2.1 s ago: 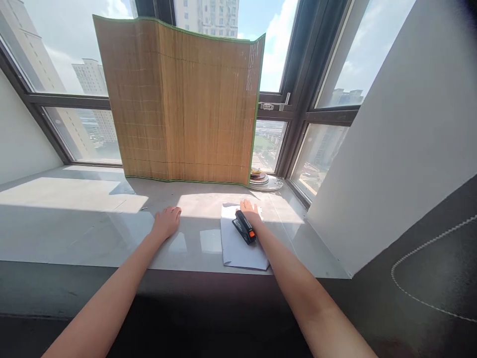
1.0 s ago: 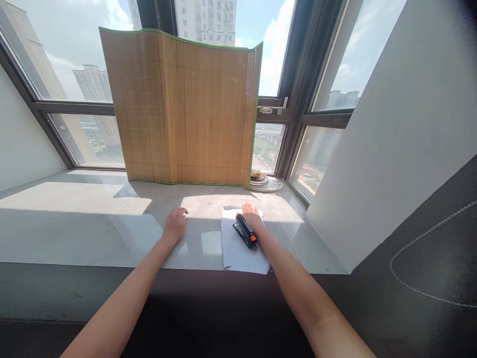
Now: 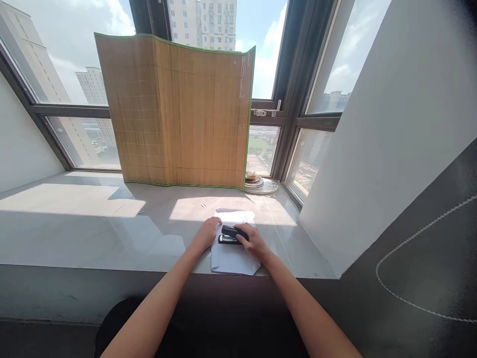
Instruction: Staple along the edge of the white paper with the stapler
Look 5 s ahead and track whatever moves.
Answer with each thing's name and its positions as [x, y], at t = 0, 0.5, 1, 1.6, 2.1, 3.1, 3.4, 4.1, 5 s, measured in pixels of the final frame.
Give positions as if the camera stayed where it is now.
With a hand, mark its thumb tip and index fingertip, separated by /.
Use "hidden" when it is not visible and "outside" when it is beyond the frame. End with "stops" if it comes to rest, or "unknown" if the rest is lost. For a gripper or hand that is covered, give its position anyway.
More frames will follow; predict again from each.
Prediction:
black stapler with orange button: [233, 235] [235, 236] [232, 235] [232, 236] [222, 223] [235, 236] stops
small strip of metal staples: hidden hidden hidden hidden hidden [201, 224] [202, 224] [227, 209] [262, 211]
left hand: [214, 229]/[223, 227] [215, 226]/[221, 226] [212, 213]/[217, 221] [200, 209]/[213, 214] [197, 210]/[211, 209] [200, 208]/[203, 215] [197, 207]/[208, 210] [189, 205]/[202, 206] [203, 209]/[202, 207]
right hand: [237, 236]/[232, 230] [252, 225]/[252, 239] [241, 229]/[244, 242] [240, 227]/[238, 230] [230, 227]/[221, 221] [234, 242]/[234, 238] [214, 229]/[211, 224] [229, 209]/[225, 207] [264, 215]/[264, 212]

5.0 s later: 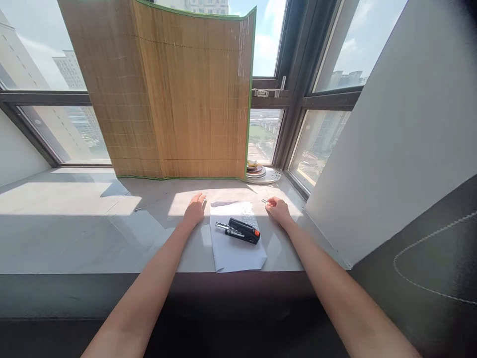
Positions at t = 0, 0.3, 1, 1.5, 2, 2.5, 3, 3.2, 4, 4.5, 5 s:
black stapler with orange button: [242, 231] [242, 231] [241, 229] [245, 217] [245, 218] [245, 220] [248, 216] [252, 215] [248, 218] [275, 214] [265, 219]
small strip of metal staples: [204, 200] [207, 201] [213, 203] [224, 212] [226, 216] [225, 218] hidden hidden hidden hidden hidden
left hand: [203, 202]/[202, 200] [204, 208]/[203, 210] [215, 201]/[215, 201] [227, 208]/[227, 208] [231, 216]/[231, 215] [232, 218]/[232, 217] [231, 217]/[235, 216] [230, 218]/[234, 217] [235, 218]/[232, 211] [226, 214]/[226, 211] [238, 221]/[242, 217]
right hand: [268, 206]/[267, 203] [272, 202]/[272, 204] [243, 237]/[241, 228] [245, 222]/[246, 219] [245, 224]/[244, 219] [245, 225]/[243, 221] [247, 221]/[247, 218] [251, 218]/[252, 216] [248, 220]/[247, 215] [275, 215]/[270, 206] [265, 221]/[257, 210]

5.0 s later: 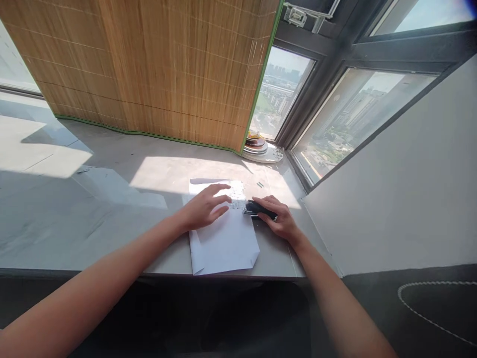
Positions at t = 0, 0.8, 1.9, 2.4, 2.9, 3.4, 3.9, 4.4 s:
black stapler with orange button: [260, 211] [256, 208] [254, 208] [253, 209] [261, 205] [268, 192] [234, 207] [257, 219]
white paper sheets: [222, 229] [223, 231] [222, 231] [222, 231] [221, 229] [220, 228] [235, 234] [258, 238]
left hand: [224, 207]/[230, 203] [230, 230]/[246, 220] [230, 230]/[245, 221] [230, 230]/[245, 222] [229, 229]/[243, 221] [229, 222]/[237, 215] [192, 173]/[181, 187] [192, 171]/[178, 185]
right hand: [258, 212]/[252, 199] [259, 209]/[249, 200] [257, 210]/[245, 202] [258, 212]/[240, 205] [266, 205]/[255, 196] [265, 197]/[268, 187] [237, 217]/[237, 211] [264, 194]/[262, 191]

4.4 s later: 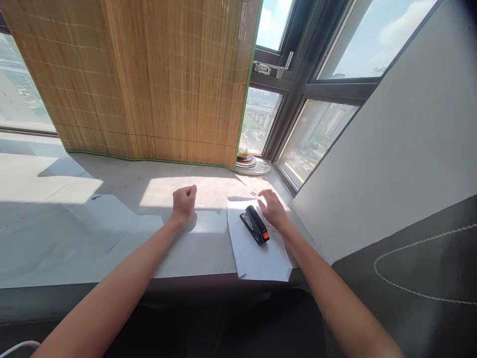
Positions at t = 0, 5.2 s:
white paper sheets: [258, 241] [233, 225]
right hand: [258, 201]/[256, 199] [237, 197]/[237, 189]

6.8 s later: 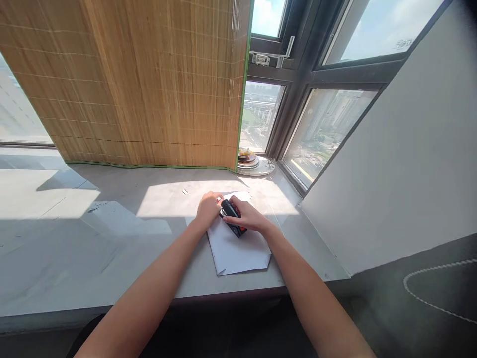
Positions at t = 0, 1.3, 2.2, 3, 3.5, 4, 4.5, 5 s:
black stapler with orange button: [233, 218] [225, 220] [224, 201] [234, 211] [232, 225] stops
white paper sheets: [238, 237] [229, 231] stops
small strip of metal staples: hidden hidden hidden [207, 190] [229, 196] [259, 189] [266, 192] [267, 192]
left hand: [221, 200]/[224, 202] [206, 186]/[209, 185] [204, 185]/[217, 180] [208, 187]/[208, 175] [230, 196]/[228, 193] [198, 182]/[196, 183] [187, 194]/[187, 193] [185, 195]/[186, 191]
right hand: [224, 218]/[231, 212] [239, 221]/[233, 214] [235, 205]/[217, 199] [235, 216]/[229, 209] [229, 205]/[228, 195] [258, 191]/[258, 192] [269, 197]/[266, 196] [267, 189]/[262, 185]

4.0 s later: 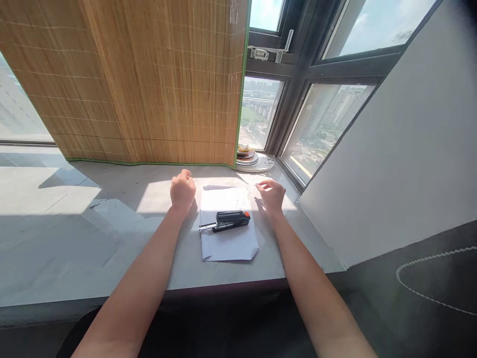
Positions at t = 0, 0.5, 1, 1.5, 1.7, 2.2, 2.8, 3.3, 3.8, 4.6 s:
black stapler with orange button: [231, 220] [231, 220] [231, 220] [228, 218] [232, 204] [234, 197] [235, 198] [233, 199] [244, 197] [249, 190]
small strip of metal staples: [184, 188] [184, 188] [187, 188] [202, 178] [204, 176] [216, 183] [218, 195] [217, 197] hidden hidden
left hand: [197, 178]/[195, 179] [186, 190]/[186, 189] [184, 191]/[185, 187] [201, 179]/[202, 175] [205, 177]/[208, 172] [219, 185]/[218, 182] [224, 197]/[223, 194] [224, 201]/[224, 199] [225, 202]/[225, 200] [220, 195]/[222, 192]
right hand: [257, 186]/[257, 188] [268, 193]/[265, 192] [265, 185]/[261, 181] [227, 225]/[222, 215] [231, 207]/[227, 199] [234, 200]/[231, 192] [234, 200]/[231, 192] [234, 201]/[231, 192] [242, 200]/[240, 192] [245, 189]/[245, 181]

